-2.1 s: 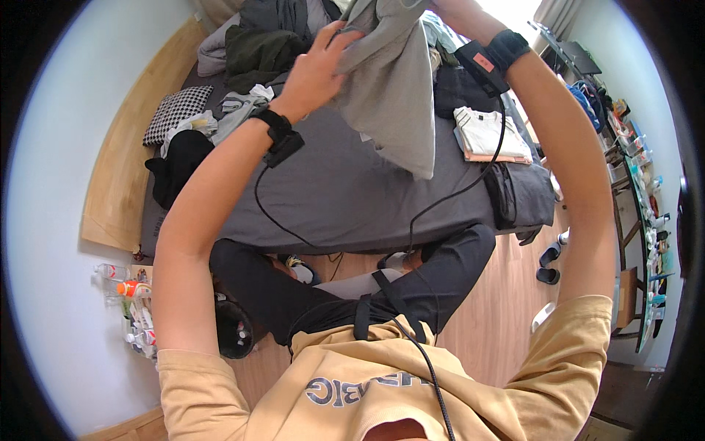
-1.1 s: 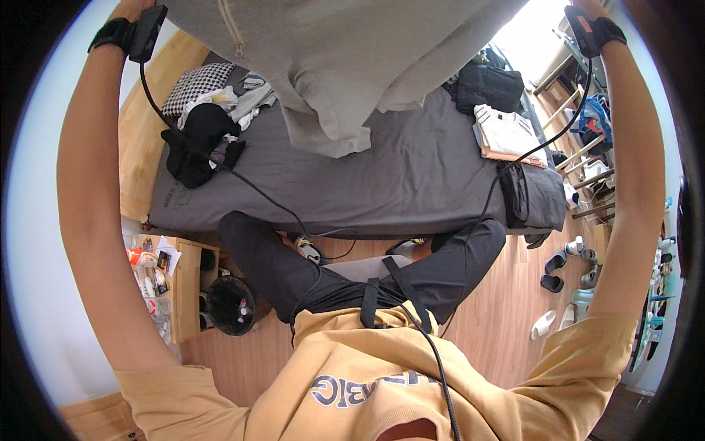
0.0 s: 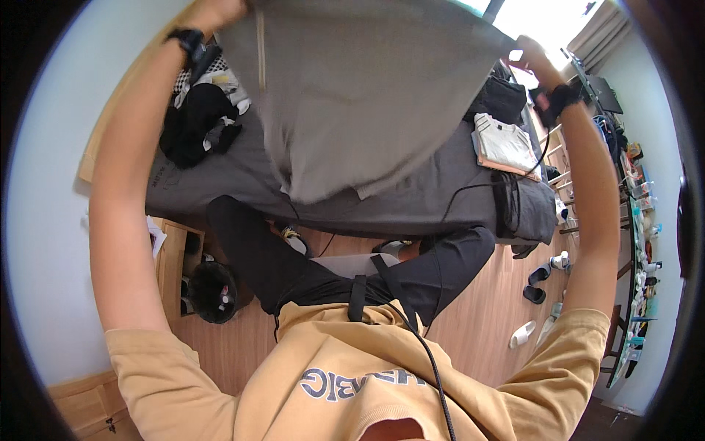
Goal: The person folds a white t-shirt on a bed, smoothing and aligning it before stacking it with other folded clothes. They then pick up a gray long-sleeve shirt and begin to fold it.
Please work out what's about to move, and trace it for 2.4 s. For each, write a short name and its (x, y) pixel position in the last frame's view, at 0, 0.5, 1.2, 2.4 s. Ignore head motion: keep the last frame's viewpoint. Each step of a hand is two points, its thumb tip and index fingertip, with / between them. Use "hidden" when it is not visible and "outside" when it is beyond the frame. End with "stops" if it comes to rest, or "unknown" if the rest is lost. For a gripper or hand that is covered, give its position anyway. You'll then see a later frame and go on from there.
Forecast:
gray long-sleeve shirt: (358, 94) (333, 23) (357, 155) (347, 135)
left hand: (239, 7)/(245, 2) outside (293, 204)/(286, 199) (380, 163)/(386, 158)
right hand: (500, 58)/(501, 61) (545, 39)/(545, 32) (424, 232)/(430, 227) (382, 184)/(384, 175)

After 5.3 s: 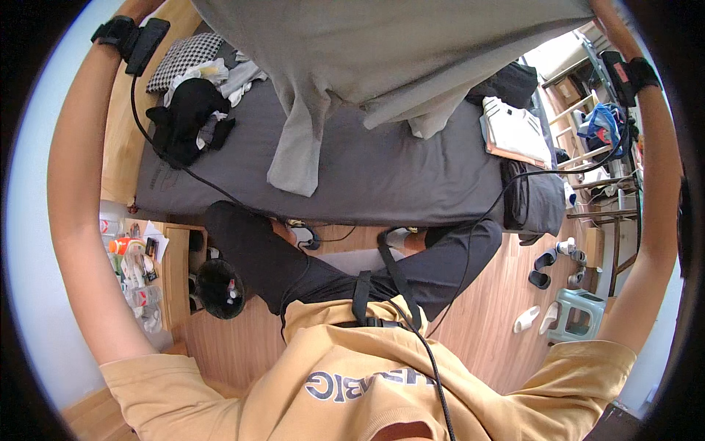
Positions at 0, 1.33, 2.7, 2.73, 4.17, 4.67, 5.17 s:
gray long-sleeve shirt: (380, 50) (372, 60) (385, 71) (384, 70) outside (352, 98) (353, 134)

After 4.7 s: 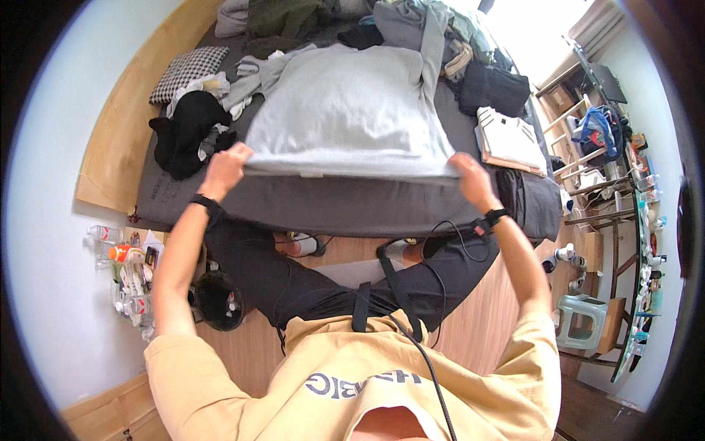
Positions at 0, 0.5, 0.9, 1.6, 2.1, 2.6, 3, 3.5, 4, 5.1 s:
gray long-sleeve shirt: (350, 110) (351, 147) (355, 149) (353, 152) (352, 155) (356, 152) (358, 154) (353, 157) (353, 157) (362, 163)
left hand: (238, 160)/(247, 155) (263, 220)/(268, 207) (264, 226)/(268, 214) (270, 196)/(263, 201) (269, 203)/(265, 210) (271, 199)/(265, 212) (268, 182)/(268, 192) (288, 223)/(284, 224) (281, 211)/(265, 210) (278, 139)/(272, 139)
right hand: (467, 176)/(453, 161) (429, 223)/(430, 215) (420, 221)/(417, 213) (432, 182)/(443, 174) (449, 187)/(455, 195) (452, 191)/(450, 201) (446, 177)/(447, 184) (441, 212)/(443, 217) (441, 221)/(446, 223) (440, 221)/(446, 223)

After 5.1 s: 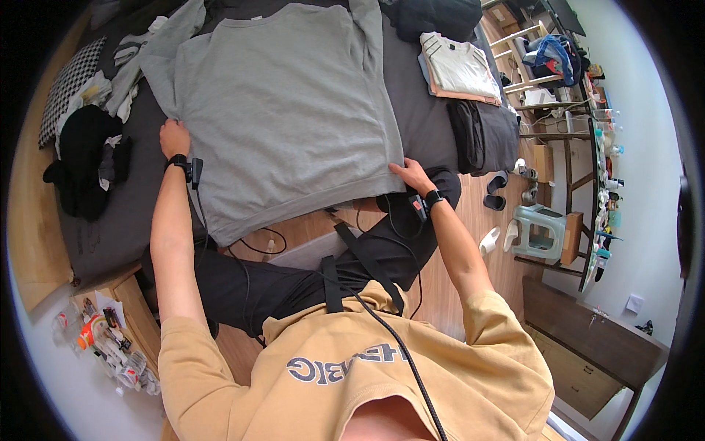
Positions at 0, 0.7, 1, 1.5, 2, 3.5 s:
gray long-sleeve shirt: (286, 119) (282, 118) (273, 114) (280, 111) (286, 111) (265, 14)
left hand: (181, 120)/(174, 122) (171, 131)/(169, 137) (172, 135)/(172, 140) (180, 129)/(175, 132) (187, 119)/(189, 120) unknown
right hand: (389, 165)/(394, 164) (367, 86)/(377, 86) (351, 81)/(363, 80) (373, 68)/(379, 71) (385, 75)/(383, 78) outside

